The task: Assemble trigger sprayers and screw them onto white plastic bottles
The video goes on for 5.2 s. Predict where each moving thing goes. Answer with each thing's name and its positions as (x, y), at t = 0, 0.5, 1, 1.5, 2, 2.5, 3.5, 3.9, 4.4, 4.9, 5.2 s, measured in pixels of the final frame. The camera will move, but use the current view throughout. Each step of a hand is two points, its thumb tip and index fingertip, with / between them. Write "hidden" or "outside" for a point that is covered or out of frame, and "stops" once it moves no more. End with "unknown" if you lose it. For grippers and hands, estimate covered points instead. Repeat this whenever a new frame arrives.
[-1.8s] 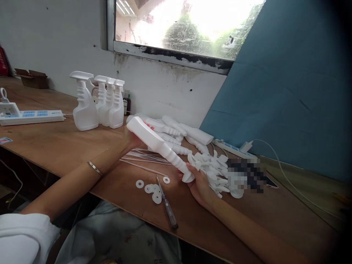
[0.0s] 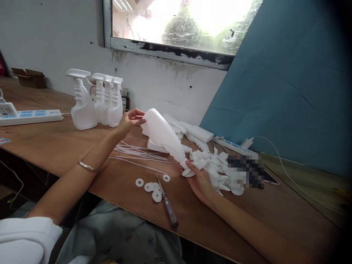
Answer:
white plastic spray bottle: (163, 136) (163, 138) (163, 139) (159, 140) (162, 137) (161, 140) (160, 139) (156, 142) (157, 144) (154, 144) (154, 143)
left hand: (146, 120)/(144, 117) (141, 112)/(138, 117) (143, 117)/(143, 115) (145, 120)/(142, 117) (145, 125)/(143, 107) (148, 124)/(151, 121) (145, 117)/(144, 119) (132, 110)/(140, 120) (146, 119)/(150, 123) (144, 121)/(140, 130) (146, 129)/(147, 127)

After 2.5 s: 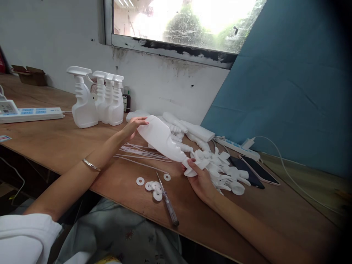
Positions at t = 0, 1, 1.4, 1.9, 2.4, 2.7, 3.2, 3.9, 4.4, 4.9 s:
white plastic spray bottle: (162, 139) (161, 138) (158, 141) (158, 143) (155, 143) (155, 142) (156, 143) (161, 140) stops
left hand: (149, 122)/(152, 119) (146, 116)/(145, 117) (133, 109)/(141, 119) (147, 117)/(151, 121) (145, 119)/(141, 129) (147, 128)/(148, 126) (149, 116)/(152, 115) (146, 113)/(148, 123) (137, 113)/(145, 122) (134, 115)/(145, 123)

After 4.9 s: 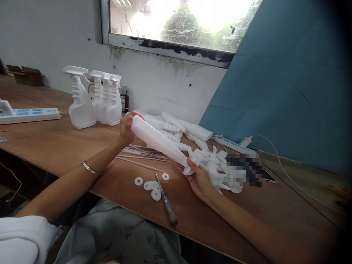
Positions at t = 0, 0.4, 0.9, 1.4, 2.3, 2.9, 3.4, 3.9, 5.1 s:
white plastic spray bottle: (158, 140) (159, 139) (157, 139) (156, 140) (148, 137) (130, 108) (87, 116) hidden (89, 110)
left hand: (131, 115)/(143, 123) (135, 114)/(142, 123) (136, 113)/(135, 125) unknown
right hand: (188, 158)/(185, 157) (189, 157)/(186, 155) (187, 160)/(186, 156) (182, 165)/(184, 158) (179, 167)/(179, 160) (187, 163)/(177, 159) (186, 163)/(179, 161) (185, 165)/(178, 163) (182, 168)/(177, 164)

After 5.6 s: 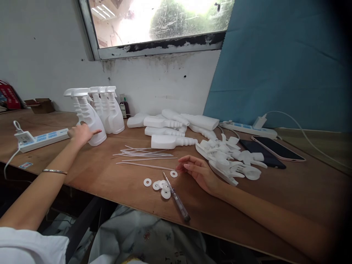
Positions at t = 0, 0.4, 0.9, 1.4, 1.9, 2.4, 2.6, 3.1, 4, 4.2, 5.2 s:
white ring gasket: (147, 182) (147, 182) (147, 182) (152, 175) (157, 168) (162, 161) (172, 160) (179, 162) (179, 161) hidden hidden
white trigger sprayer head: hidden hidden hidden hidden (207, 158) (189, 159) (180, 163) (183, 165) (183, 164) (183, 165) (185, 162)
right hand: (184, 165)/(181, 162) (183, 166)/(181, 162) (185, 170)/(177, 166) (205, 166)/(194, 157) (202, 168)/(191, 161) (192, 167)/(184, 163) (186, 166)/(179, 156) (184, 168)/(178, 158) (184, 168)/(181, 164) (182, 169)/(180, 166) (182, 166)/(182, 162)

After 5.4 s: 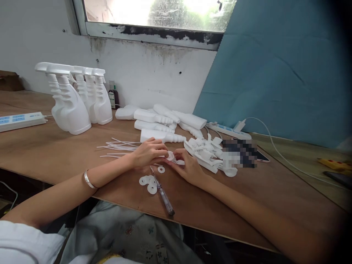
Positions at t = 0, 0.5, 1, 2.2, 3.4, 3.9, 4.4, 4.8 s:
thin white dip tube: hidden hidden hidden (140, 159) (141, 128) (150, 126) (166, 138) (152, 112)
left hand: (169, 160)/(166, 158) (168, 160)/(166, 158) (169, 163)/(167, 157) (148, 159)/(147, 159) (149, 125)/(145, 123) (155, 130)/(150, 128) (153, 154)/(153, 152) (162, 142)/(157, 140)

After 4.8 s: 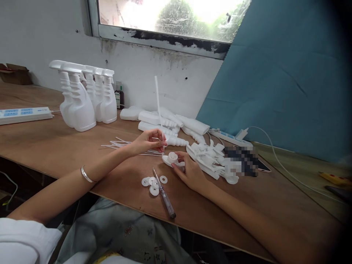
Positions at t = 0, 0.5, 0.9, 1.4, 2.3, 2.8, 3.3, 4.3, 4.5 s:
thin white dip tube: (159, 114) (152, 122) (152, 125) (152, 125) (155, 123) (163, 120) (166, 118) (156, 120) (156, 120)
left hand: (167, 145)/(162, 142) (172, 146)/(168, 144) (173, 148)/(169, 145) (173, 147)/(170, 148) (175, 151)/(177, 155) (176, 152)/(176, 149) (175, 153)/(174, 151) (174, 152)/(172, 148) (174, 151)/(172, 148)

